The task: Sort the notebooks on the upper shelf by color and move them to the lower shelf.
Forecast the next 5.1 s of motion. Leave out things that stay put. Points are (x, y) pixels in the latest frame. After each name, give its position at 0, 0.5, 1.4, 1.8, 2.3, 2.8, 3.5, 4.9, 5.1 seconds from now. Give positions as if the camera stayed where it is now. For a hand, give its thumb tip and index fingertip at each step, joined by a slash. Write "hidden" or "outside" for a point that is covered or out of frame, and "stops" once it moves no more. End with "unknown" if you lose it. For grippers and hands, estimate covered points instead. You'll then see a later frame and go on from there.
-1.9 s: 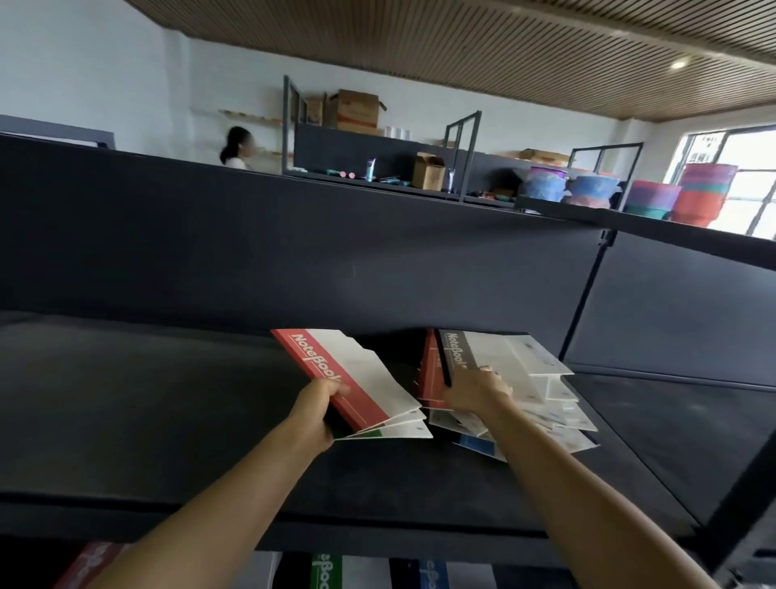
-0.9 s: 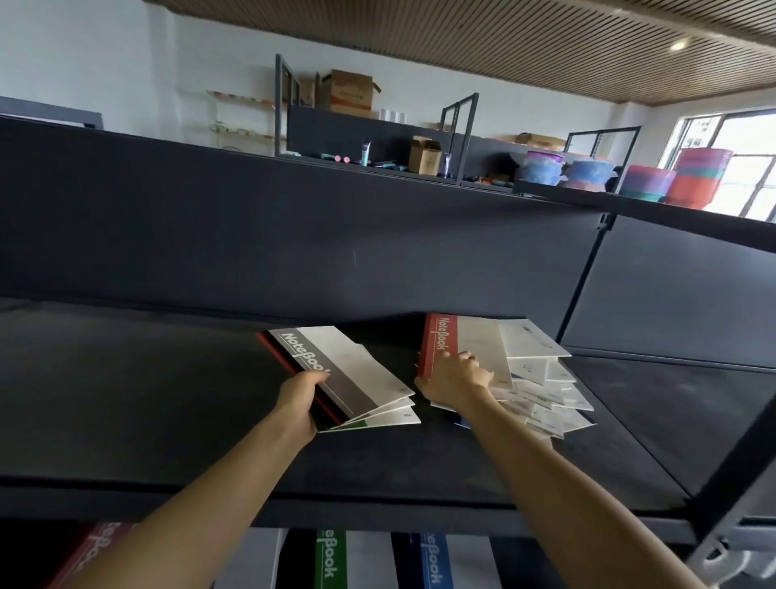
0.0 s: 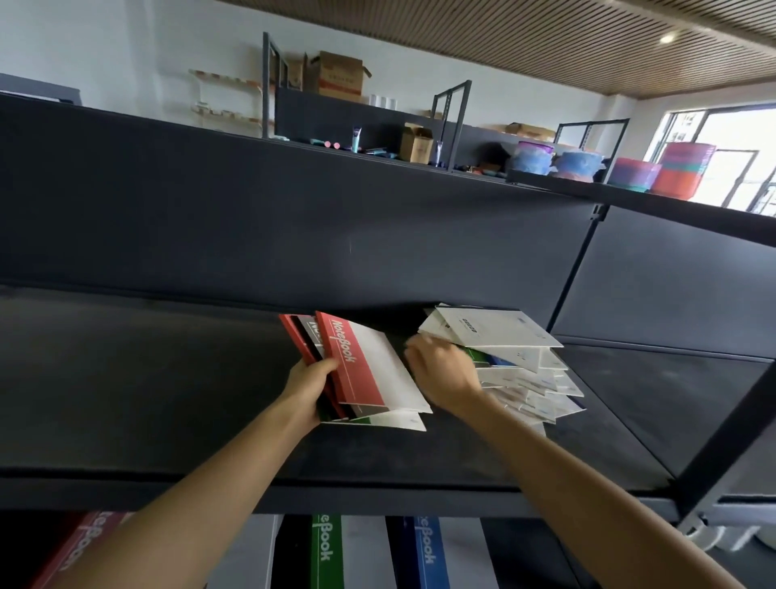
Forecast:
red and white notebook: (297, 342) (312, 333) (284, 347) (286, 349) (261, 364) (183, 391) outside outside outside
gray and white notebook: (313, 335) (326, 326) (303, 340) (303, 342) (284, 354) (212, 375) outside outside outside
red and white notebook: (370, 364) (381, 354) (361, 370) (367, 365) (316, 382) (244, 403) outside outside outside
green and white notebook: (497, 328) (497, 328) (503, 329) (445, 286) (391, 367) (324, 405) outside outside (359, 581)
green and white notebook: (386, 421) (399, 410) (377, 435) (381, 423) (348, 462) hidden hidden outside outside
left hand: (342, 357)/(340, 353) (355, 350)/(351, 348) (332, 370)/(328, 363) (333, 366)/(330, 363) (308, 385)/(306, 381) (256, 426)/(254, 407) outside outside outside
right hand: (409, 343)/(408, 346) (451, 339)/(469, 334) (467, 340)/(470, 341) (474, 271)/(467, 271) (435, 302)/(436, 300) (344, 388)/(354, 396) outside outside outside

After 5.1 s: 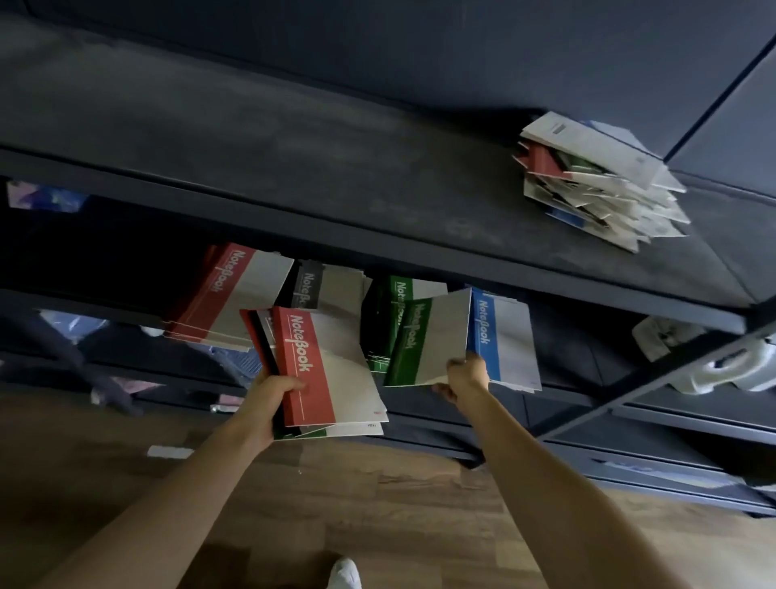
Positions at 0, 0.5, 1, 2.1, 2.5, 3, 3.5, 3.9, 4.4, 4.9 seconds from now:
red and white notebook: (255, 339) (257, 333) (276, 334) hidden hidden hidden (216, 305) (233, 298) (247, 300) (239, 295)
gray and white notebook: (267, 330) (272, 324) (289, 325) (231, 340) (224, 335) (231, 337) (220, 299) (239, 297) (253, 299) (229, 307)
red and white notebook: (327, 367) (346, 346) (363, 344) (273, 325) (264, 326) (265, 334) (215, 319) (234, 322) (246, 327) (242, 332)
green and white notebook: (429, 340) (413, 322) stops
green and white notebook: (339, 431) (340, 421) (362, 413) (263, 407) (252, 405) (255, 412) (260, 406) (269, 405) (272, 406) (233, 395)
left hand: (309, 386)/(303, 367) (314, 383)/(301, 357) (338, 374)/(321, 354) (239, 360)/(234, 340) (236, 355)/(232, 335) (247, 351)/(247, 336) (251, 344)/(252, 331) (250, 323)/(261, 331) (255, 334)/(267, 340) (250, 322)/(258, 334)
right hand: (456, 365)/(452, 357) (447, 361)/(443, 362) (372, 364)/(377, 355) (331, 379)/(339, 359) (325, 380)/(338, 361) (335, 389)/(344, 370) (306, 379)/(309, 375) (322, 386)/(324, 387) (334, 391)/(333, 386) (333, 385)/(328, 376)

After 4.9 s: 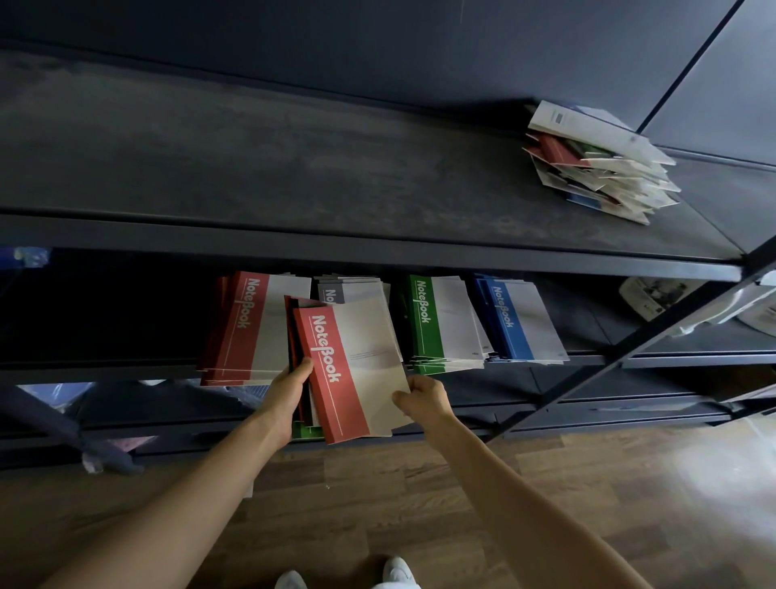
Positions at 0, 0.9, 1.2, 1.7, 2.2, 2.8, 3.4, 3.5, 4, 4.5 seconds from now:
red and white notebook: (290, 328) (171, 349) (80, 388) (38, 403) (184, 347) (271, 357) (286, 355) (300, 352) (333, 340) (314, 332)
gray and white notebook: (288, 343) (243, 368) (173, 392) (147, 394) (263, 355) (367, 328) (360, 311) stops
red and white notebook: (353, 370) (292, 325) (262, 327) (249, 297) stops
green and white notebook: (310, 432) (263, 429) (206, 456) (182, 464) (277, 422) (290, 423) (299, 427) (312, 421) (338, 409) (302, 406)
left hand: (312, 354)/(314, 364) (224, 374)/(224, 372) (150, 410)/(152, 405) (129, 436)/(121, 419) (246, 387)/(238, 369) (265, 379)/(254, 367) (280, 388)/(264, 367) (294, 386)/(281, 364) (323, 372)/(309, 348) (275, 358)/(269, 350)
right hand: (399, 399)/(392, 391) (357, 354)/(350, 346) (323, 350)/(321, 342) (287, 344)/(301, 347) (303, 361)/(309, 349) (401, 343)/(396, 336) (345, 340)/(352, 352) (336, 358)/(343, 364) (386, 369)/(381, 364) (348, 352)/(353, 349)

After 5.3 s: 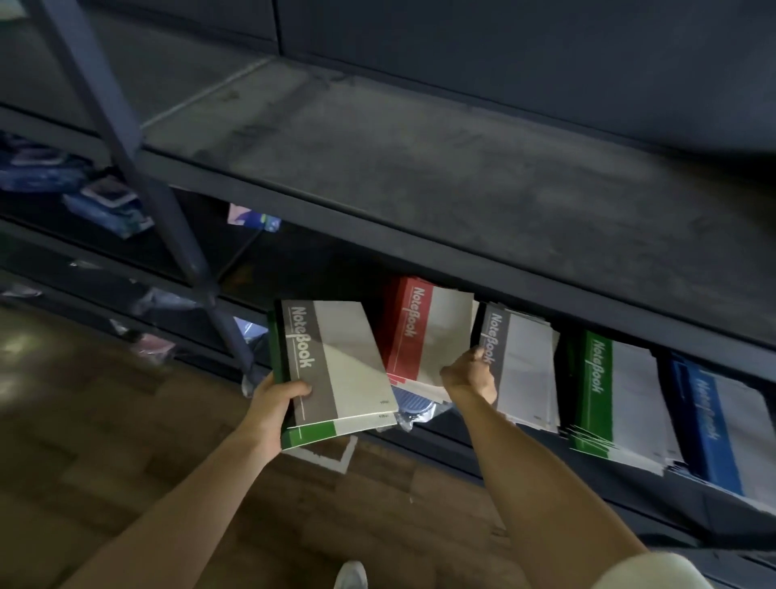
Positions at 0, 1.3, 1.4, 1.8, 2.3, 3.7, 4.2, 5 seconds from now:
gray and white notebook: (337, 361) (527, 365) (527, 365) (531, 357) (531, 357) (531, 357) hidden hidden
green and white notebook: (339, 427) (450, 390) (448, 391) (554, 394) (615, 407) (622, 401) stops
left hand: (310, 388)/(310, 366) (431, 406)/(426, 385) (430, 399)/(426, 381) (529, 419)/(525, 377) (619, 457)/(583, 384) (670, 574)/(620, 491) outside outside
right hand: (458, 366)/(474, 358) (561, 409)/(563, 391) (558, 409)/(555, 391) (607, 440)/(616, 416) (709, 502)/(717, 475) (714, 586)/(734, 537) outside outside

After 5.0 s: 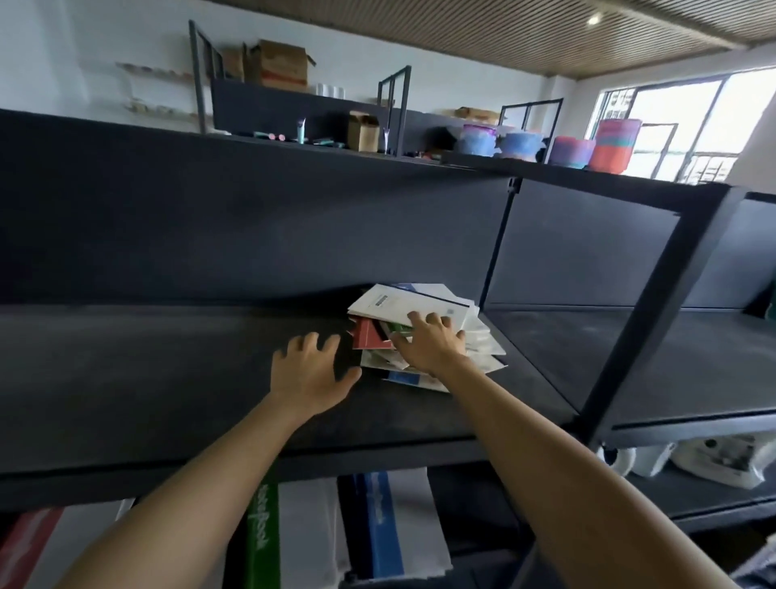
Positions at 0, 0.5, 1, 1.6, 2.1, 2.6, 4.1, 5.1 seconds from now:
blue and white notebook: (409, 306) (404, 304) (380, 258) (330, 301) (315, 281) (261, 289) hidden hidden
blue and white notebook: (424, 290) (424, 290) (424, 290) (417, 286) (329, 268) (307, 298) (313, 355) hidden
green and white notebook: hidden (382, 279) (382, 279) (382, 279) (382, 279) (396, 286) hidden hidden
gray and white notebook: hidden hidden (374, 306) (374, 306) (374, 306) (374, 306) (308, 324) hidden
red and white notebook: (373, 336) (373, 336) (373, 336) (373, 336) (373, 336) (373, 336) (389, 307) (306, 330)
left hand: (359, 363)/(337, 328) (350, 326)/(335, 307) (361, 299)/(353, 299) (317, 296)/(313, 294) (336, 285)/(351, 295) (308, 315)/(301, 318) (298, 328)/(297, 329) (297, 331)/(295, 330)
right hand: (393, 333)/(411, 318) (401, 313)/(413, 311) (405, 264)/(400, 254) (411, 315)/(418, 311) (340, 303)/(339, 293) (390, 329)/(398, 322) (365, 320)/(374, 315) (382, 312)/(390, 312)

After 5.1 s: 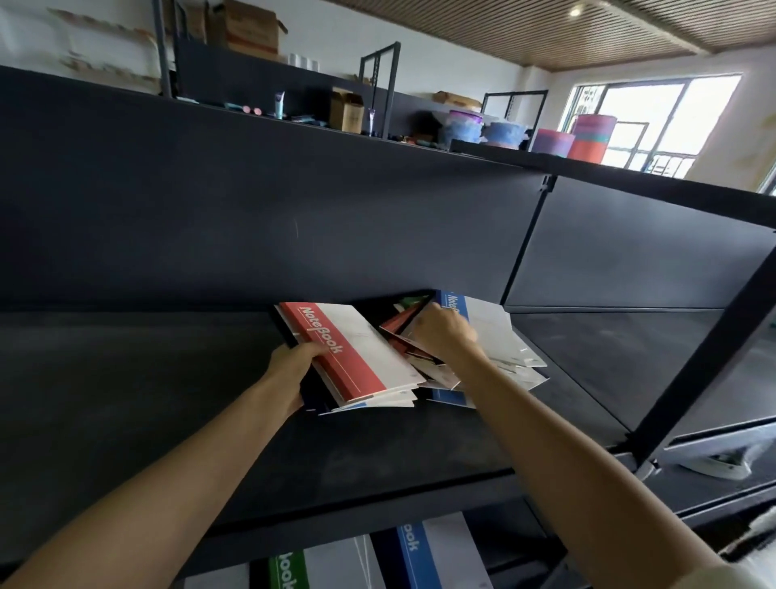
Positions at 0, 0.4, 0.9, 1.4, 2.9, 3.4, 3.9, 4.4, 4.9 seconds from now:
green and white notebook: hidden hidden hidden (241, 397) hidden outside outside outside outside
red and white notebook: (349, 351) (351, 351) (343, 358) hidden outside outside outside outside outside
blue and white notebook: (479, 323) (475, 321) (460, 321) (341, 356) outside outside outside (438, 548) (457, 560)
left hand: (331, 349)/(324, 346) (332, 349)/(324, 347) (325, 351)/(315, 348) (317, 375)/(314, 371) outside outside outside outside outside
right hand: (421, 324)/(426, 321) (447, 335)/(450, 333) (427, 335)/(426, 321) (323, 389)/(321, 371) outside outside outside (473, 582)/(482, 569) outside

